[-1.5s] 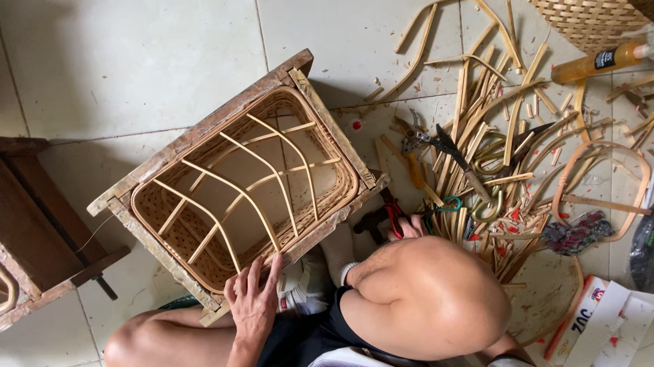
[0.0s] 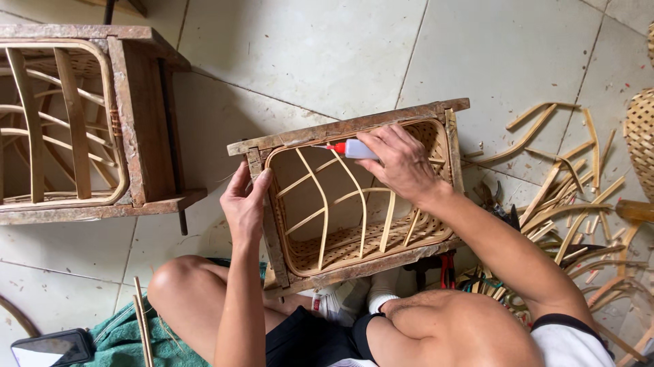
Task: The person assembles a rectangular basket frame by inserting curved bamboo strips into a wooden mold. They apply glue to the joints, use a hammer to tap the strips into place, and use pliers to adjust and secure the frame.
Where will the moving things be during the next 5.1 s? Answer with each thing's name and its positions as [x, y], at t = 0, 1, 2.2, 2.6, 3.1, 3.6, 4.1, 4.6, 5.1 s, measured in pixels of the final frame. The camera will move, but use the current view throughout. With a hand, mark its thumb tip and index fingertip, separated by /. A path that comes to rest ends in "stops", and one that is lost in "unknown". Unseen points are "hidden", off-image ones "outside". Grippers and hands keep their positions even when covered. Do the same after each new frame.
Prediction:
wooden mold with woven basket and thin bamboo ribs: [356, 198] [360, 198] [353, 204] [348, 206] [343, 207] [337, 211] [331, 207] [330, 206] [326, 203]
small glue bottle with red nozzle: [356, 149] [343, 135] [389, 133] [397, 134] [424, 132] [428, 132] [457, 127] [463, 134] [445, 191]
left hand: [265, 175]/[246, 160] [273, 171]/[256, 154] [264, 177]/[247, 162] [261, 180]/[242, 165] [256, 182]/[238, 168] [252, 186]/[231, 172] [247, 188]/[225, 176] stops
right hand: [361, 165]/[360, 136] [353, 138]/[348, 120] [398, 138]/[397, 119] [407, 140]/[406, 121] [432, 137]/[434, 118] [440, 135]/[437, 118] [465, 133]/[467, 113] [467, 145]/[474, 127] [444, 199]/[443, 201]

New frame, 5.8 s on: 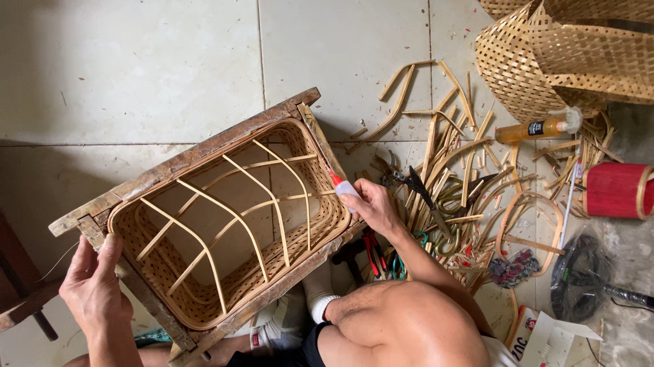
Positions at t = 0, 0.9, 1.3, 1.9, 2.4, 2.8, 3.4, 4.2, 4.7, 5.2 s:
wooden mold with woven basket and thin bamboo ribs: [225, 222] [225, 221] [225, 220] [226, 220] [227, 220] [231, 211] [224, 182] stops
small glue bottle with red nozzle: [345, 191] [358, 212] [357, 214] [357, 208] [346, 197] [338, 204] [170, 209] [121, 242] [108, 205] [105, 218]
left hand: [113, 242]/[92, 232] [112, 238]/[88, 227] [111, 239]/[83, 230] [108, 237]/[95, 225] [106, 237]/[101, 225] [142, 269]/[122, 252] [161, 265]/[119, 248] [163, 280]/[145, 270] stops
right hand: [345, 196]/[349, 199] [357, 218]/[360, 221] [358, 218]/[362, 225] [357, 218]/[359, 217] [347, 202]/[349, 205] [337, 218]/[336, 195] [174, 199]/[155, 194] [128, 227]/[100, 229] [110, 194]/[85, 193] [109, 202]/[80, 202]

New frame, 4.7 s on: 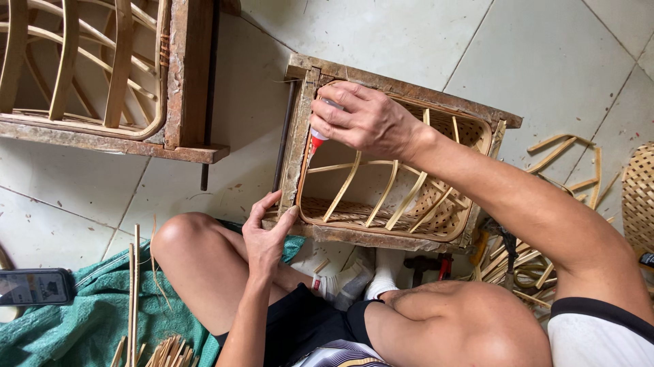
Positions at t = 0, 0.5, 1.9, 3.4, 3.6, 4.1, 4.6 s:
wooden mold with woven basket and thin bamboo ribs: [393, 160] [393, 161] [390, 166] [396, 123] [399, 120] stops
small glue bottle with red nozzle: [319, 136] [311, 145] [326, 85] [449, 183] [378, 155] [338, 148] [330, 150]
left hand: [293, 212]/[281, 193] [293, 213]/[282, 194] [292, 216]/[281, 197] [290, 175]/[289, 157] [301, 195]/[290, 171] [306, 191]/[295, 169] [308, 190]/[296, 168]
right hand: [324, 127]/[313, 117] [319, 133]/[306, 122] [331, 73]/[325, 62] [440, 194]/[453, 173] [388, 152]/[382, 137] [347, 139]/[334, 128] [339, 142]/[325, 130]

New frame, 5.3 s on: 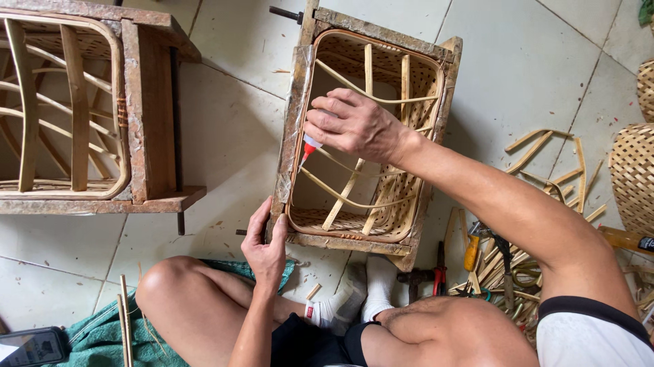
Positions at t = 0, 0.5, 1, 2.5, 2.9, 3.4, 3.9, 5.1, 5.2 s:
wooden mold with woven basket and thin bamboo ribs: [365, 135] [364, 136] [364, 138] [363, 146] [362, 152] [362, 152] [361, 154] stops
small glue bottle with red nozzle: [312, 143] [306, 141] [314, 112] [335, 31] [333, 30] [389, 29] [382, 53] [432, 68] [433, 68]
left hand: [282, 218]/[271, 200] [282, 219]/[271, 201] [282, 221]/[270, 203] [284, 227]/[271, 208] [283, 229]/[269, 211] [280, 230]/[268, 213] [273, 229]/[265, 213] stops
right hand: [319, 129]/[306, 122] [314, 128]/[301, 120] [321, 102]/[307, 92] [340, 15]/[332, 6] [338, 12]/[331, 4] [398, 27]/[395, 11] [395, 62]/[395, 41] [444, 76]/[446, 56] [444, 79]/[446, 59]

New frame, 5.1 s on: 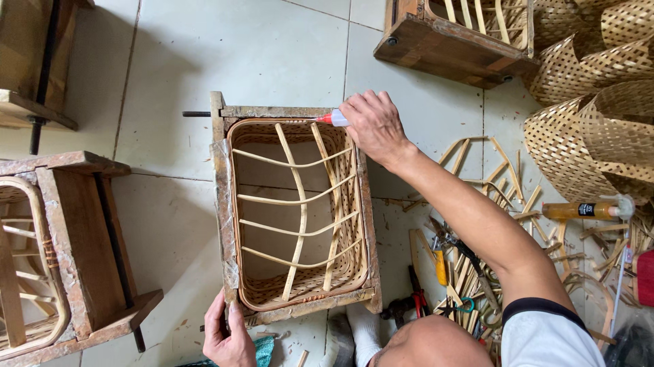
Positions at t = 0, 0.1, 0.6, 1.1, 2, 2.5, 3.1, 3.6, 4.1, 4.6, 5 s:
wooden mold with woven basket and thin bamboo ribs: [296, 212] [297, 212] [290, 212] [288, 213] [288, 209] [284, 204] [283, 199] [283, 199] [286, 198] [295, 197] [298, 196]
small glue bottle with red nozzle: [336, 118] [337, 118] [376, 162] [371, 191] [385, 236] [385, 268] [390, 290] [388, 285] [373, 290] [362, 294] [355, 294]
left hand: [235, 304]/[222, 291] [235, 304]/[222, 291] [233, 306]/[218, 291] [261, 318]/[239, 302] [262, 318]/[238, 303] [260, 314]/[237, 298] [272, 312]/[244, 290] [273, 312]/[244, 289] [277, 312]/[245, 288] [282, 315]/[247, 285] [284, 311]/[248, 283]
right hand: [349, 122]/[343, 107] [350, 124]/[345, 109] [373, 176]/[376, 164] [371, 193]/[368, 195] [388, 237]/[378, 235] [387, 270]/[382, 273] [395, 300]/[394, 276] [399, 290]/[392, 273] [382, 295]/[375, 277] [373, 297]/[364, 280] [366, 300]/[355, 281]

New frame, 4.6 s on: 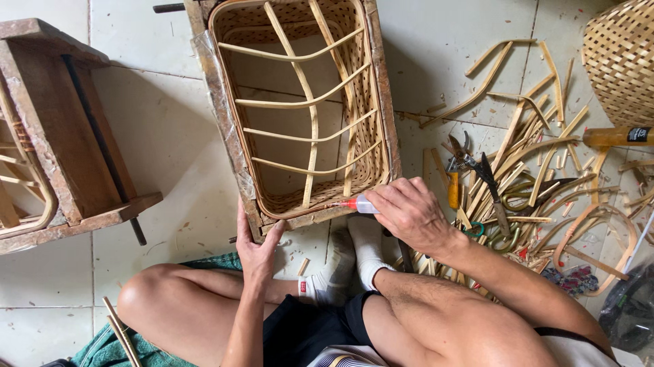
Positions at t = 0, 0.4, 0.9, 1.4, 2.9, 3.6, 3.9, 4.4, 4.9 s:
wooden mold with woven basket and thin bamboo ribs: [298, 104] [302, 103] [309, 98] [312, 93] [289, 116] [288, 132] [289, 137] [287, 23] [279, 62]
small glue bottle with red nozzle: [365, 205] [356, 205] [340, 209] [325, 210] [453, 130] [437, 72] stops
left hand: [281, 224]/[246, 194] [283, 221]/[246, 192] [285, 219]/[247, 189] [285, 219]/[247, 188] [207, 206]/[212, 189] [174, 42]/[199, 53] [168, 10]/[193, 31] outside [235, 202]/[213, 175]
right hand: [377, 210]/[369, 191] [369, 212]/[358, 191] [356, 215]/[344, 194] [342, 219]/[328, 197] [438, 133]/[442, 122] [409, 95]/[424, 81] [366, 33]/[344, 57] outside [367, 184]/[372, 157]

